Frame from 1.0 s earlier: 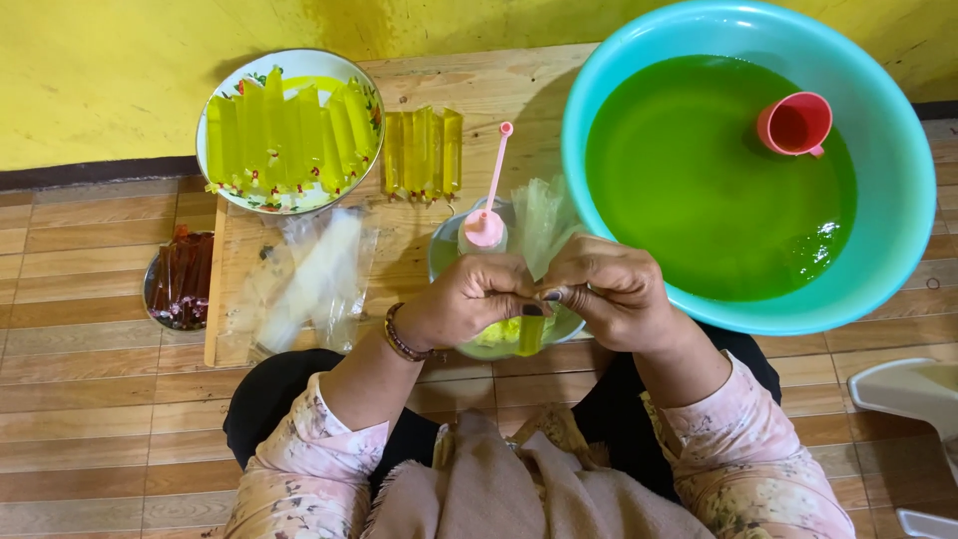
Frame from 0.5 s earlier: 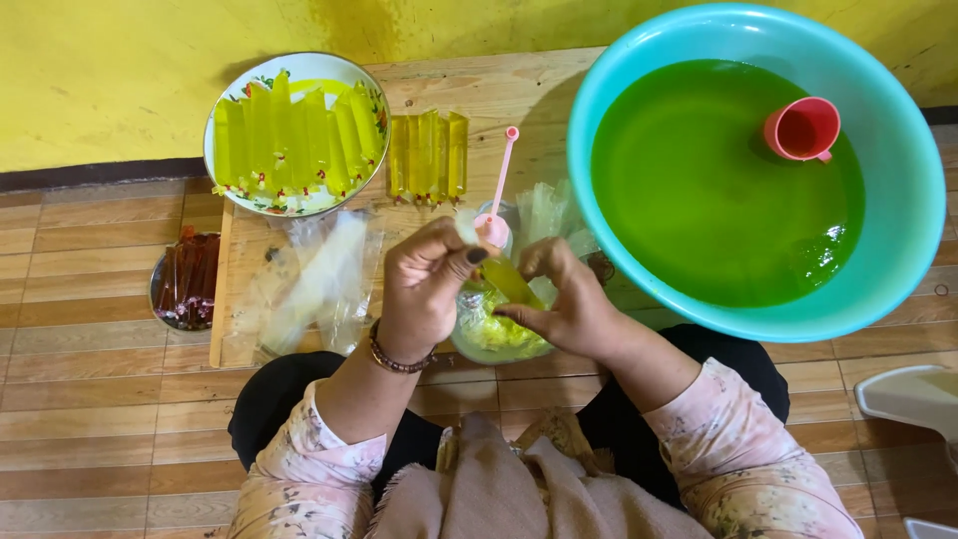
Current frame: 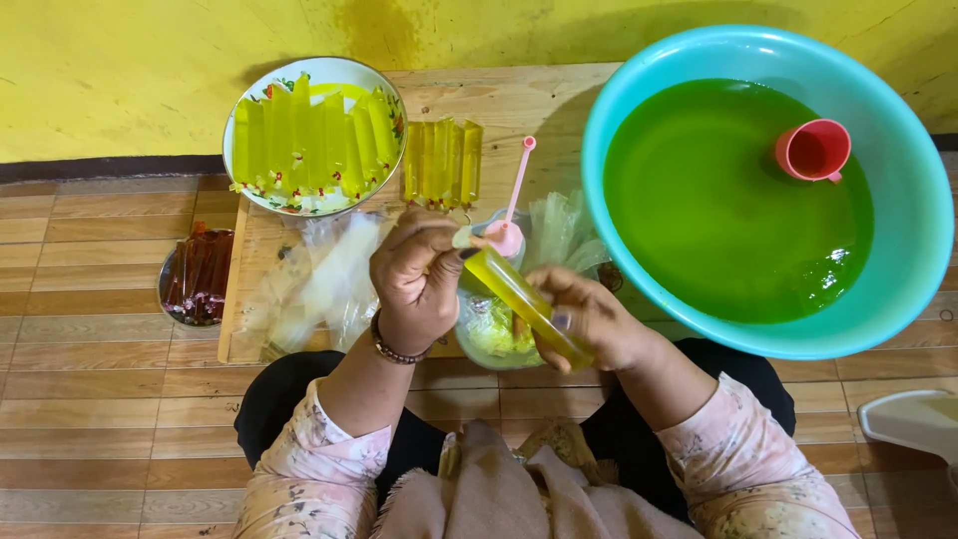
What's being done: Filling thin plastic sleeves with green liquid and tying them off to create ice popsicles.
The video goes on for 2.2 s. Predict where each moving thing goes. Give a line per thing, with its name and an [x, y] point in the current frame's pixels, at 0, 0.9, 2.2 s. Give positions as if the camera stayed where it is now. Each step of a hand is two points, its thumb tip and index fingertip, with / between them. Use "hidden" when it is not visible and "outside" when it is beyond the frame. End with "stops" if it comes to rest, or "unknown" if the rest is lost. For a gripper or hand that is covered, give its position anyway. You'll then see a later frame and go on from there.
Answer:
plastic sleeve filled with yellow-green liquid: [527, 307] [517, 241] [532, 240]
left hand: [471, 239]/[478, 244] [412, 192]/[419, 216] [421, 198]/[432, 220]
right hand: [557, 320]/[521, 289] [598, 267]/[603, 260] [593, 262]/[592, 243]

